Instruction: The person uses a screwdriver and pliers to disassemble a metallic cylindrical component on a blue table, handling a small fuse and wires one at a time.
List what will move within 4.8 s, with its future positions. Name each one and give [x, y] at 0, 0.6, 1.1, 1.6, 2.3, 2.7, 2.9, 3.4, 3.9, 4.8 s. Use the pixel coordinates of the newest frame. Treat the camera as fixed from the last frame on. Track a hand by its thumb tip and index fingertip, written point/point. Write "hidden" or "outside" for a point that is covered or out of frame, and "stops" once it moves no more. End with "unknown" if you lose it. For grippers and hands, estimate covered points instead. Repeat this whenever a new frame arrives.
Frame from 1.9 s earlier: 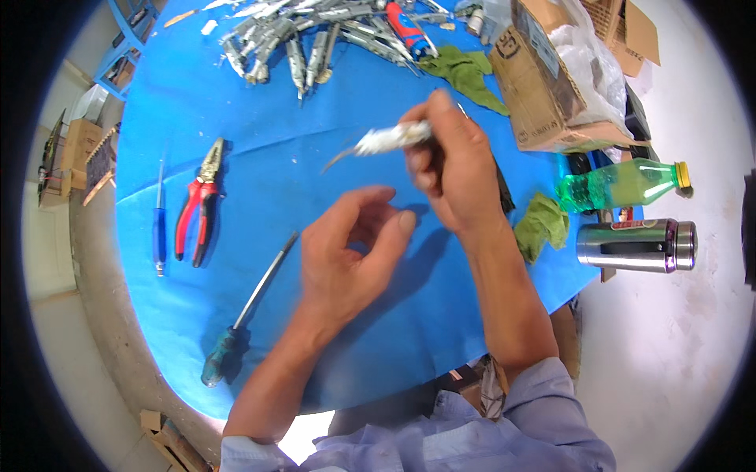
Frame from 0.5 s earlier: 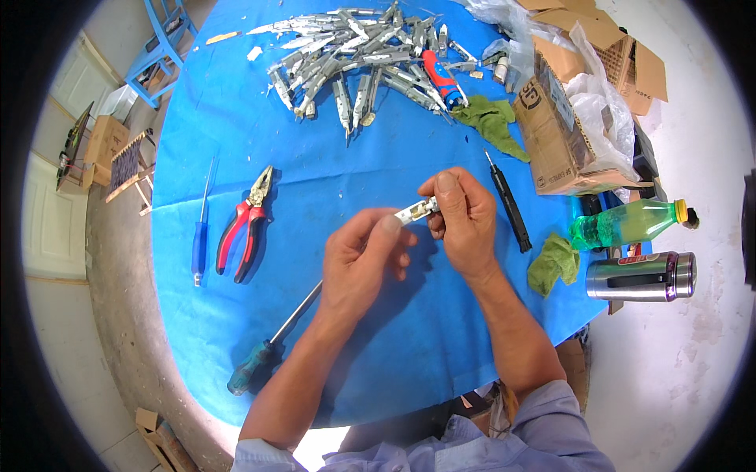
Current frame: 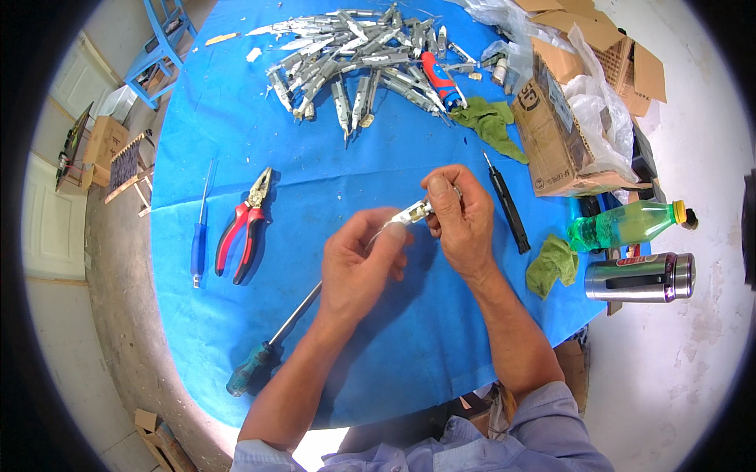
metallic cylindrical component with white tip and wires: [418, 211] [412, 221] [413, 226] [414, 227] [410, 231] [407, 233] [407, 234] [409, 216] [400, 203] [400, 202]
left hand: [398, 224]/[402, 218] [400, 226]/[405, 224] [399, 223]/[405, 233] [403, 225]/[407, 235] [397, 224]/[404, 236] [415, 241]/[405, 233] [422, 245]/[407, 230] [387, 220]/[394, 218] [381, 215]/[388, 212] [382, 212]/[390, 211]
right hand: [433, 181]/[424, 190] [414, 194]/[414, 212] [415, 199]/[413, 211] [415, 201]/[413, 213] [412, 202]/[412, 214] [409, 201]/[409, 215] [412, 199]/[411, 211] [414, 194]/[414, 197] [404, 209]/[401, 189] [403, 208]/[399, 189]

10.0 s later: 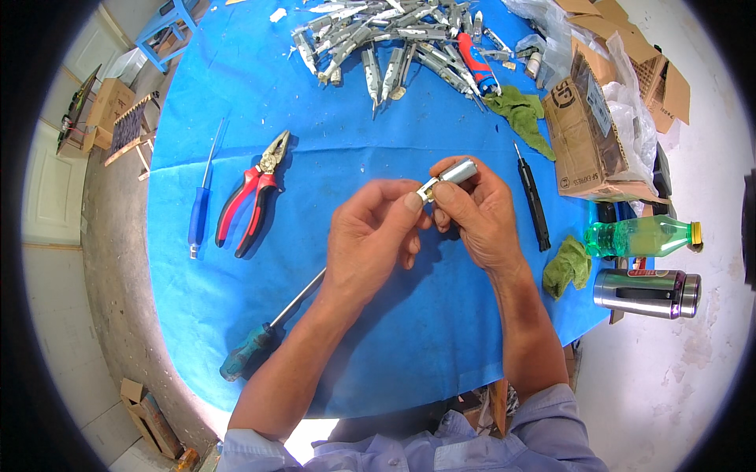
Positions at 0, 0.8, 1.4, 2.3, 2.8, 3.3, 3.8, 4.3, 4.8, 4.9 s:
metallic cylindrical component with white tip and wires: [436, 185] [435, 184] [435, 183] [438, 186] [442, 189] [445, 192] stops
right hand: [438, 186]/[432, 172] [437, 192]/[431, 170] [434, 192]/[430, 170] [461, 171]/[439, 170] [466, 165]/[442, 167] [463, 164]/[446, 178] [461, 162]/[450, 184] [462, 160]/[450, 186] stops

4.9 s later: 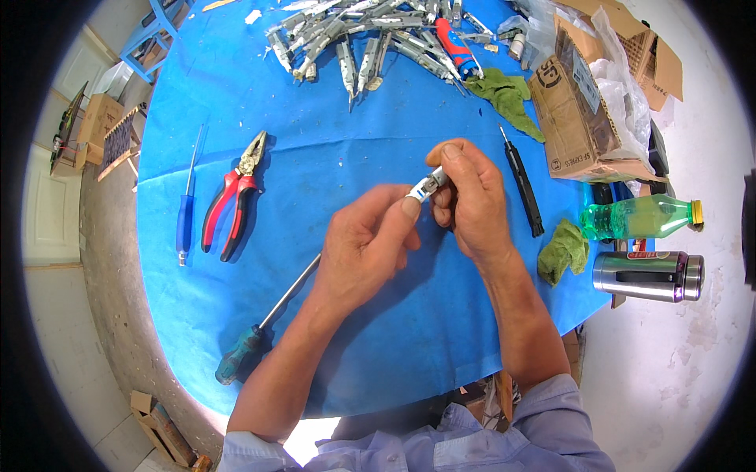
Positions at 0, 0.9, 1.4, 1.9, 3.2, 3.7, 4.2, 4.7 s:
left hand: [414, 198]/[421, 200] [401, 192]/[421, 211] [401, 192]/[409, 189] [392, 190]/[408, 198] [391, 198]/[394, 210] stops
right hand: [449, 145]/[432, 168] [447, 143]/[429, 174] [448, 141]/[429, 168] [439, 147]/[426, 176] [461, 134]/[448, 165] stops

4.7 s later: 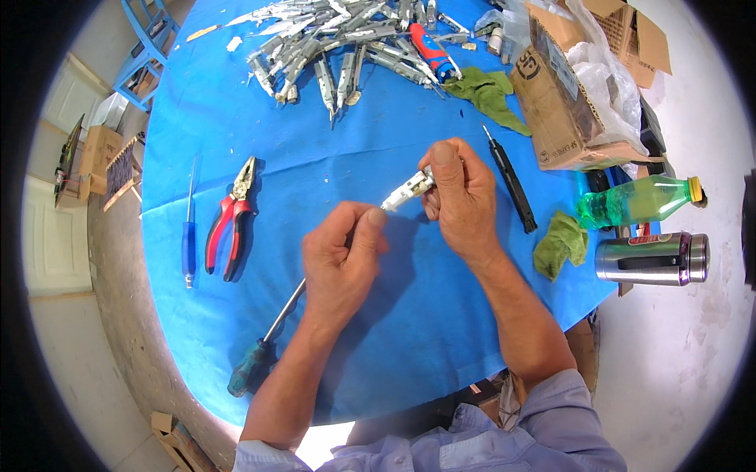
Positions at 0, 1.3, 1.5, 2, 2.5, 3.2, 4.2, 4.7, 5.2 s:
metallic cylindrical component with white tip and wires: [415, 186] [419, 180] [416, 174] [410, 177] [412, 175] [405, 181] [394, 191] stops
left hand: [376, 210]/[381, 222] [372, 209]/[380, 220] [371, 208]/[379, 219] [371, 211]/[381, 220] [380, 216]/[387, 233] [391, 222]/[377, 225] [385, 218]/[374, 214] stops
right hand: [437, 145]/[425, 172] [442, 146]/[427, 160] [434, 157]/[422, 154] [422, 175]/[410, 157] [439, 147]/[411, 150] [423, 155]/[413, 158] [410, 163]/[398, 169] [419, 155]/[409, 165] [411, 158]/[407, 170]

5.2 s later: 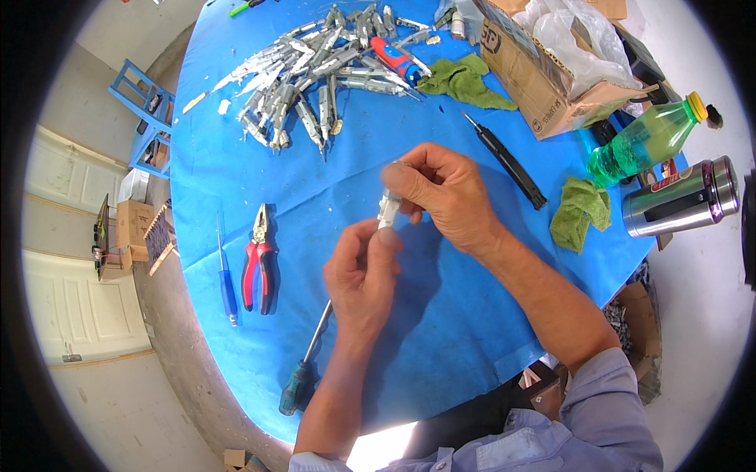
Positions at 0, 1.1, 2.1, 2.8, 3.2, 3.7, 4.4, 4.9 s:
left hand: [384, 230]/[386, 226] [386, 232]/[389, 229] [389, 230]/[380, 220] [375, 232]/[366, 221] [372, 234]/[362, 231] [374, 238]/[362, 244] [366, 232]/[353, 248] [367, 231]/[355, 249]
right hand: [387, 171]/[393, 181] [391, 167]/[398, 177] [384, 180]/[380, 178] [396, 210]/[379, 193] [391, 223]/[387, 206] [390, 229]/[390, 210] [385, 226]/[385, 207] [386, 222]/[388, 208]

